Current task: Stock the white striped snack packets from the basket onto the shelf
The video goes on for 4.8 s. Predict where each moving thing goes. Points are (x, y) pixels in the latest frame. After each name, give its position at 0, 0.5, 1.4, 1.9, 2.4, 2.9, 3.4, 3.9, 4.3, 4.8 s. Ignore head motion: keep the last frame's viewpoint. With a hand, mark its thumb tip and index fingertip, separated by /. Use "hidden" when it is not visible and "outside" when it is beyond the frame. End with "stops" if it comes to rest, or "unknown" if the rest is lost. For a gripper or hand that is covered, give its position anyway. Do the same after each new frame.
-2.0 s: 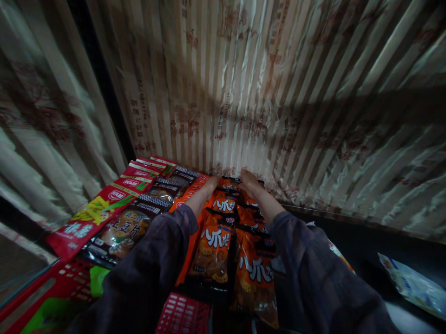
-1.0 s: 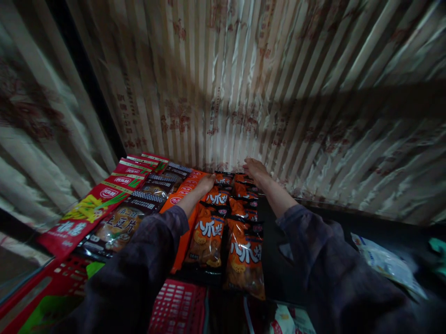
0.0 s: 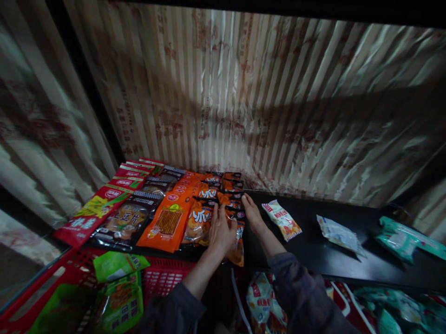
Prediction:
left hand: (232, 220)/(224, 205) (231, 219)/(223, 204) (232, 219)/(226, 205) (233, 218)/(226, 202) (231, 225)/(219, 207) (232, 233)/(224, 215) (230, 232)/(222, 217) (231, 231)/(221, 214) (229, 232)/(221, 216) (235, 240)/(229, 221)
right hand: (243, 196)/(241, 193) (240, 196)/(238, 194) (244, 200)/(240, 198) (241, 208)/(241, 205) (241, 214)/(240, 214) (239, 222)/(239, 217) (237, 225)/(241, 221) (238, 225)/(242, 219) (233, 217)/(235, 203) (231, 209)/(230, 199)

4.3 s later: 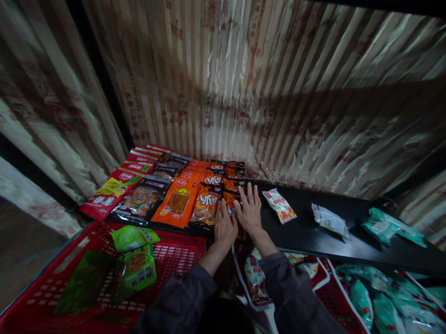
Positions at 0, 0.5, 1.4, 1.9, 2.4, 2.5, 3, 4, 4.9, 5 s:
left hand: (232, 214)/(224, 200) (236, 220)/(232, 205) (238, 230)/(235, 213) (238, 230)/(232, 211) (236, 228)/(234, 211) (236, 228)/(236, 212) (237, 229)/(235, 212) (237, 230)/(233, 213) (216, 221)/(214, 205) (213, 219)/(212, 203)
right hand: (235, 201)/(238, 189) (234, 194)/(233, 186) (241, 189)/(240, 192) (241, 191)/(241, 194) (233, 188)/(233, 190) (229, 188)/(230, 189) (231, 186)/(230, 187) (241, 177)/(242, 177) unknown

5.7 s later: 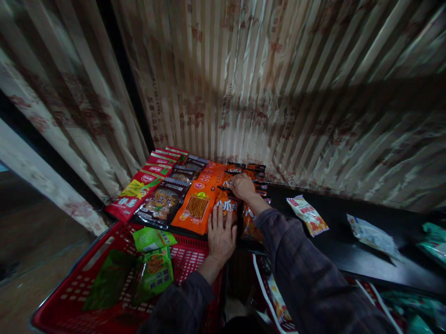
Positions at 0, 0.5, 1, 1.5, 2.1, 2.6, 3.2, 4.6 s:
orange and black snack packet: (254, 224) (254, 224) (254, 224) (254, 224) (254, 224) (255, 215) (256, 215) (257, 218)
left hand: (233, 225)/(230, 209) (235, 226)/(231, 211) (235, 226)/(232, 210) (234, 225)/(230, 210) (238, 231)/(235, 215) (252, 242)/(248, 221) (251, 240)/(249, 215) unknown
right hand: (228, 185)/(229, 184) (224, 184)/(230, 174) (222, 182)/(230, 172) (227, 181)/(228, 181) (277, 206)/(279, 198) (261, 221)/(262, 211) (260, 217)/(261, 209) (274, 181)/(265, 179)

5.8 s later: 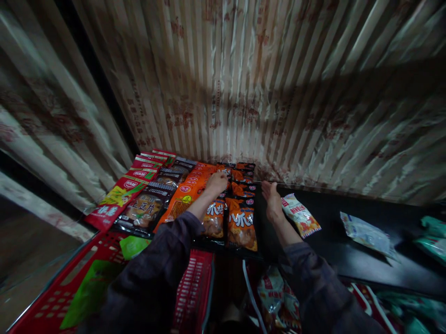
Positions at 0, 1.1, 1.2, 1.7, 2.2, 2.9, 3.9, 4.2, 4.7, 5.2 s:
white striped snack packet: (300, 215) (300, 215) (300, 215) (300, 215) (300, 215) (298, 211) (294, 208) (297, 213) (309, 225) (305, 235)
right hand: (276, 181)/(262, 180) (313, 249)/(292, 240) (313, 246)/(293, 238) (323, 245)/(305, 235) (314, 236)/(309, 228) (313, 232)/(313, 222) (310, 227)/(310, 219) (315, 227)/(314, 221) (325, 232)/(321, 226) (326, 238)/(319, 228)

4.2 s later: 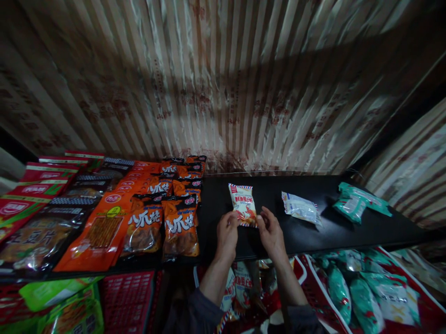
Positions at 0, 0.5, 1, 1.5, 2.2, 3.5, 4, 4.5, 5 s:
white striped snack packet: (243, 204) (250, 217) (244, 230) (244, 235) (245, 238) (258, 240) (243, 213) (238, 203) (237, 206)
left hand: (238, 215)/(239, 214) (230, 222)/(231, 228) (240, 228)/(237, 222) (241, 239)/(239, 226) (241, 244)/(241, 230) (237, 238)/(236, 238) (225, 221)/(223, 222) (230, 224)/(227, 222) (228, 218)/(225, 214)
right hand: (258, 215)/(260, 208) (261, 221)/(261, 214) (259, 230)/(258, 218) (265, 221)/(265, 219) (266, 220)/(265, 222) (283, 217)/(281, 219) (278, 218)/(277, 212) (250, 229)/(250, 224) (251, 229)/(253, 223)

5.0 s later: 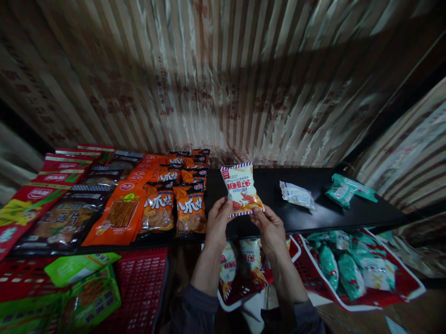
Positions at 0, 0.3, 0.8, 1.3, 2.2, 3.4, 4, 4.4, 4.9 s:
white striped snack packet: (241, 189) (238, 192) (237, 191) (235, 192) (244, 189) (227, 197) (232, 200) (232, 205) (236, 205)
left hand: (233, 199)/(230, 198) (233, 199)/(230, 197) (230, 196)/(229, 197) (230, 196)/(230, 197) (237, 202)/(234, 192) (209, 189)/(213, 191) (215, 189)/(214, 193) stops
right hand: (254, 207)/(254, 204) (251, 209)/(251, 206) (251, 207)/(250, 207) (249, 208)/(249, 207) (255, 208)/(257, 206) (245, 216)/(249, 213) (245, 217)/(247, 218) (253, 212)/(253, 214) (261, 210)/(261, 214)

